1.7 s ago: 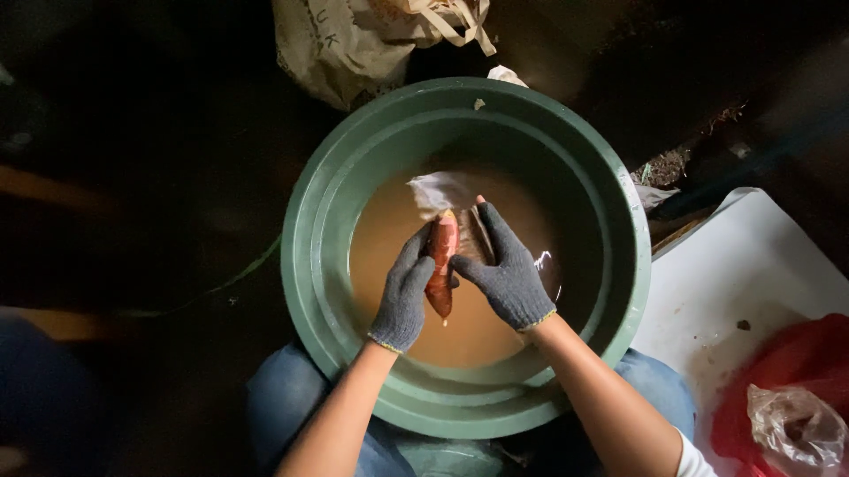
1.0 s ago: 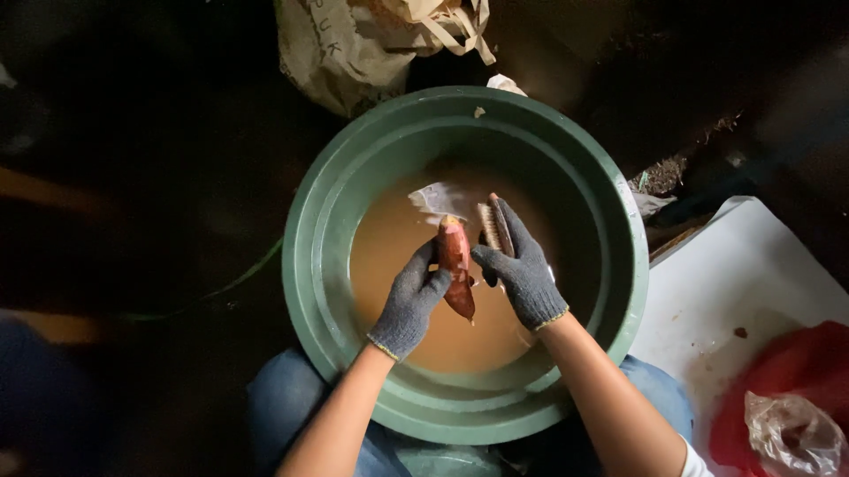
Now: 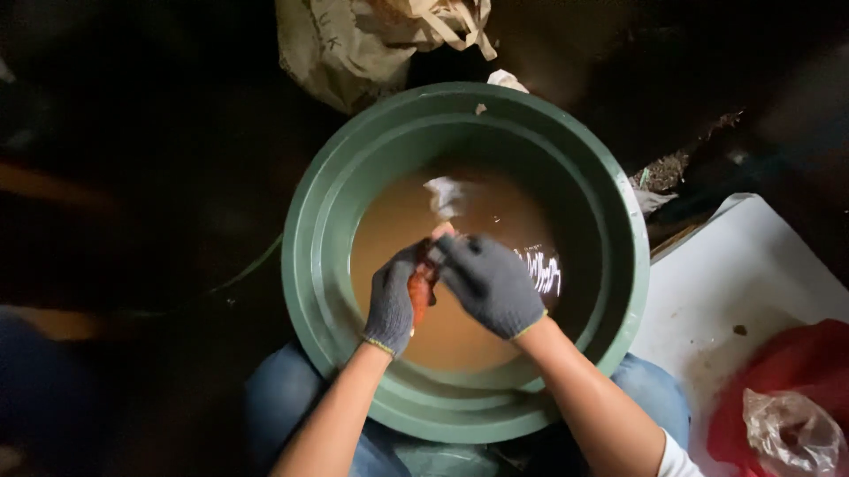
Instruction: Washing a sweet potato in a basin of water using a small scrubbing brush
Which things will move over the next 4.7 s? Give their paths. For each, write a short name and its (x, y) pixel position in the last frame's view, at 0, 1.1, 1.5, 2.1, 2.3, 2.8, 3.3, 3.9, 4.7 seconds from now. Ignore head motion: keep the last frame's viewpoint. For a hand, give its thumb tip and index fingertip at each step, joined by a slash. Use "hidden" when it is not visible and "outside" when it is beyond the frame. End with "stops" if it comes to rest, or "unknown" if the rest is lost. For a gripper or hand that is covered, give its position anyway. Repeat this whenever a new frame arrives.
small scrubbing brush: (439, 254) (436, 257) (446, 248) (413, 300) (451, 239) (451, 238) (439, 258) (415, 299) (412, 303)
left hand: (416, 254)/(431, 245) (413, 257)/(434, 241) (420, 262)/(435, 256) (409, 246)/(420, 241) (423, 260)/(440, 253) (408, 263)/(425, 257) (419, 260)/(435, 263) (408, 247)/(426, 257) (407, 258)/(431, 258)
right hand: (440, 273)/(437, 238) (440, 280)/(437, 242) (448, 267)/(443, 229) (418, 318)/(410, 283) (454, 254)/(452, 220) (456, 256)/(458, 222) (443, 277)/(439, 239) (419, 321)/(411, 288) (417, 324)/(407, 289)

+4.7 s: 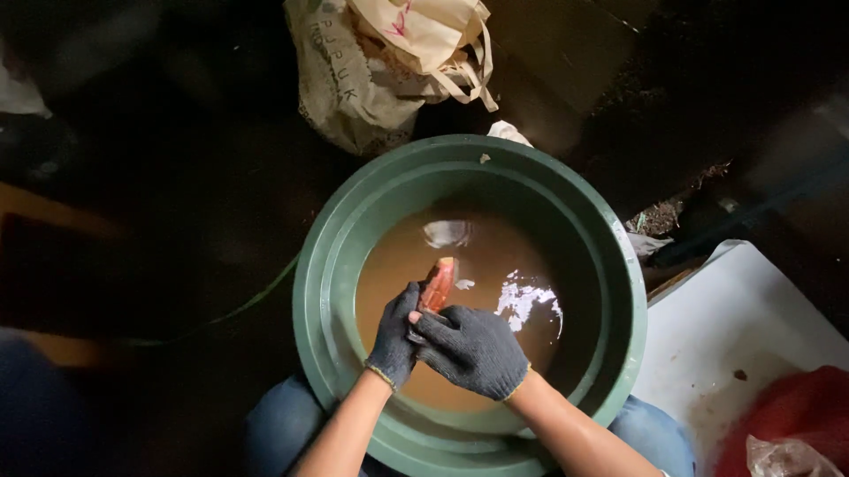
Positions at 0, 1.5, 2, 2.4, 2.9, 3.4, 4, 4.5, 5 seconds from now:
reddish sweet potato: (432, 297) (433, 318) (408, 288) (435, 296) (430, 316) (437, 321) (437, 328) (441, 334) (437, 343)
small scrubbing brush: (418, 331) (452, 284) (452, 287) (459, 313) (468, 310) (472, 307) (481, 312) stops
left hand: (413, 288)/(435, 289) (427, 293)/(441, 296) (407, 285)/(412, 244) (435, 320)/(432, 304) (438, 331)/(429, 317) (426, 339)/(414, 313) (427, 346)/(422, 322) (426, 356)/(428, 313) (416, 343)/(423, 312)
right hand: (422, 352)/(414, 317) (453, 292)/(457, 271) (450, 308)/(460, 282) (461, 332)/(468, 313) (466, 327)/(479, 309) (482, 315)/(489, 294) (484, 319)/(488, 315) (495, 310)/(495, 298) (494, 312)/(498, 303)

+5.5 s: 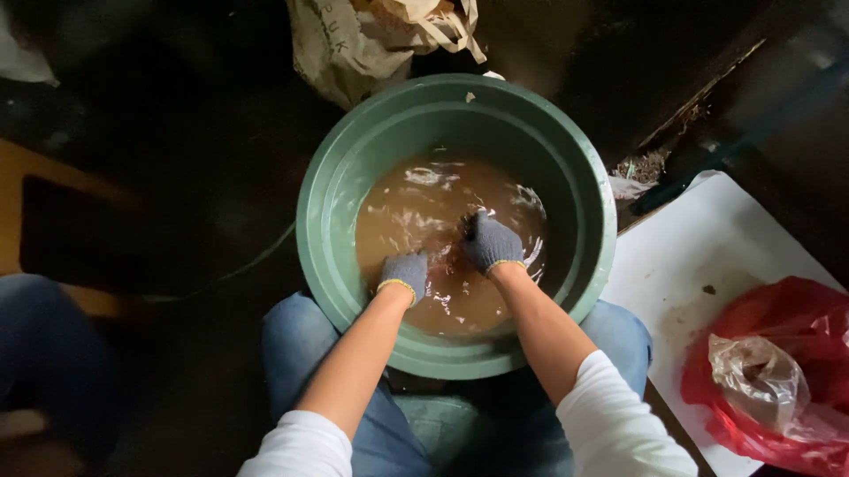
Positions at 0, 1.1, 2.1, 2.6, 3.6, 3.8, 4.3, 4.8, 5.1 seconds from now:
reddish sweet potato: (436, 260) (443, 221) (458, 229) (449, 224) (437, 222) (438, 228) (438, 215) stops
small scrubbing brush: (468, 228) (468, 194) (492, 170) (488, 167) (432, 214) (444, 199) (429, 220) (424, 225) (418, 234)
left hand: (417, 278)/(418, 264) (432, 232)/(435, 239) (446, 252)/(442, 237) (461, 250)/(449, 241) (435, 245)/(427, 238) (439, 248)/(430, 237) (438, 245)/(424, 233) (437, 245)/(427, 229) (427, 233)/(430, 231)
right hand: (468, 236)/(480, 220) (460, 202)/(478, 189) (484, 179)/(495, 155) (480, 182)/(495, 155) (439, 228)/(433, 199) (444, 215)/(444, 183) (430, 231)/(427, 202) (427, 236)/(424, 220) (419, 250)/(417, 223)

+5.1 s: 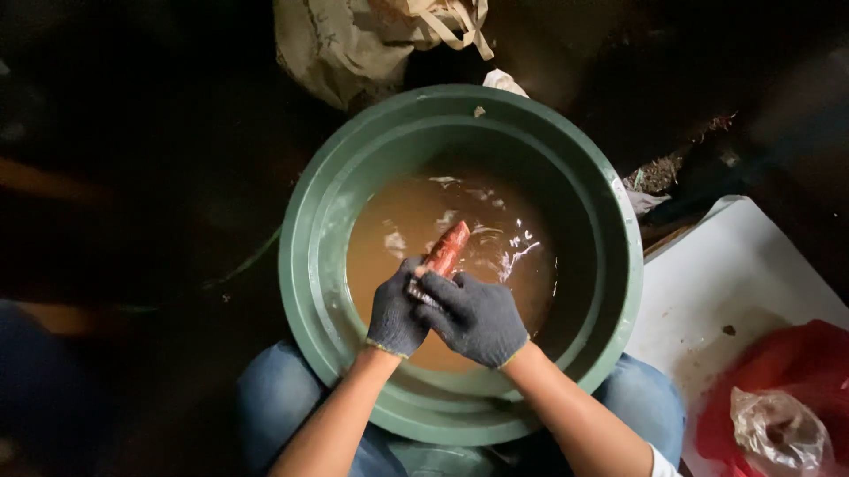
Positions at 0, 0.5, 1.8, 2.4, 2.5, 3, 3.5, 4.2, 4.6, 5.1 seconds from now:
reddish sweet potato: (443, 257) (448, 256) (451, 275) (445, 258) (442, 272) (446, 264) (437, 273) (435, 257) (428, 263) (431, 268)
small scrubbing brush: (422, 290) (432, 275) (468, 231) (428, 287) (453, 254) (470, 232) (459, 233) (422, 274) (442, 255) (452, 269)
left hand: (431, 280)/(435, 277) (451, 291)/(438, 276) (463, 292)/(444, 272) (448, 294)/(442, 276) (450, 293)/(442, 282) (459, 297)/(450, 281) (419, 255)/(442, 284) (407, 261)/(429, 267) (405, 252)/(438, 274) (408, 259)/(444, 281)
right hand: (423, 309)/(420, 277) (437, 287)/(437, 268) (468, 244)/(472, 209) (432, 307)/(428, 271) (450, 265)/(447, 234) (474, 250)/(470, 212) (463, 253)/(463, 220) (434, 284)/(429, 267) (449, 266)/(441, 248) (451, 285)/(440, 249)

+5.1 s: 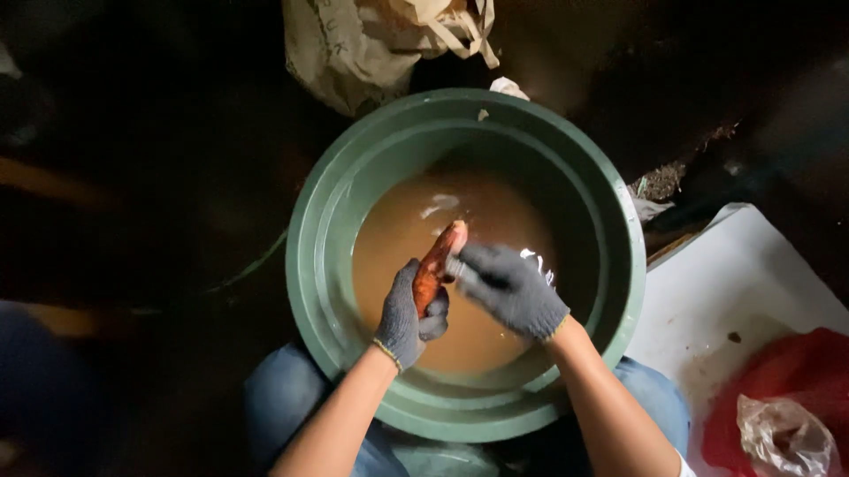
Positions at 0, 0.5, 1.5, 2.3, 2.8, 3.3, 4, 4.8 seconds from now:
small scrubbing brush: (455, 268) (440, 275) (466, 249) (438, 275) (461, 245) (476, 234) (447, 253) (440, 261)
left hand: (412, 258)/(446, 280) (408, 260)/(436, 277) (416, 261)/(443, 274) (410, 248)/(441, 248) (418, 255)/(443, 280) (423, 253)/(442, 281) (407, 247)/(437, 272) (405, 254)/(438, 230)
right hand: (454, 283)/(443, 248) (445, 293)/(441, 263) (461, 264)/(467, 226) (443, 292)/(437, 253) (458, 256)/(458, 228) (469, 251)/(478, 210) (449, 270)/(450, 239) (435, 282)/(438, 249)

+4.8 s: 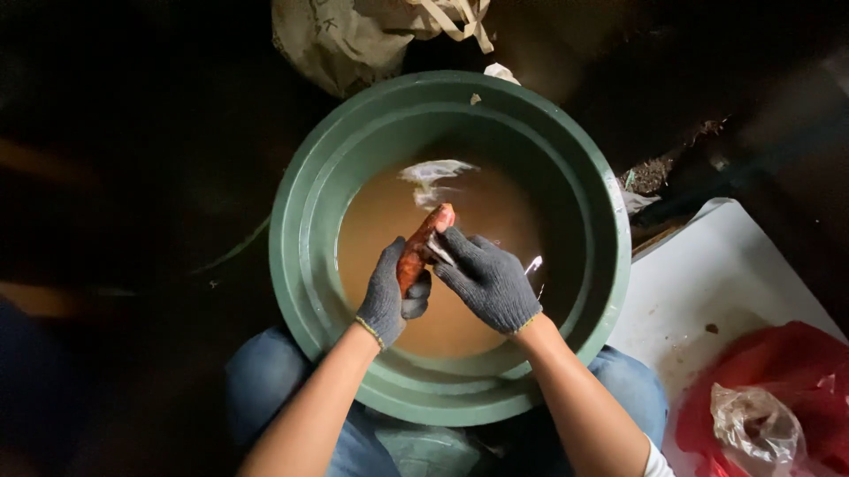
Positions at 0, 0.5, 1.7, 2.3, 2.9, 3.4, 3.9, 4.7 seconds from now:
reddish sweet potato: (421, 246) (431, 250) (414, 229) (401, 228) (400, 224) (401, 234) (393, 230) (418, 235)
small scrubbing brush: (439, 248) (457, 229) (430, 254) (417, 284) (415, 287) (448, 254) (426, 268) (435, 251)
left hand: (404, 240)/(438, 216) (411, 235)/(440, 264) (392, 230)/(416, 231) (376, 225)/(411, 229) (384, 223)/(417, 230) (416, 239)/(433, 230) (392, 218)/(414, 214) (406, 231)/(429, 230)
right hand: (434, 269)/(438, 236) (452, 251)/(459, 203) (431, 277)/(435, 234) (426, 309)/(414, 266) (425, 306)/(413, 272) (448, 273)/(447, 226) (433, 292)/(431, 257) (437, 272)/(439, 240)

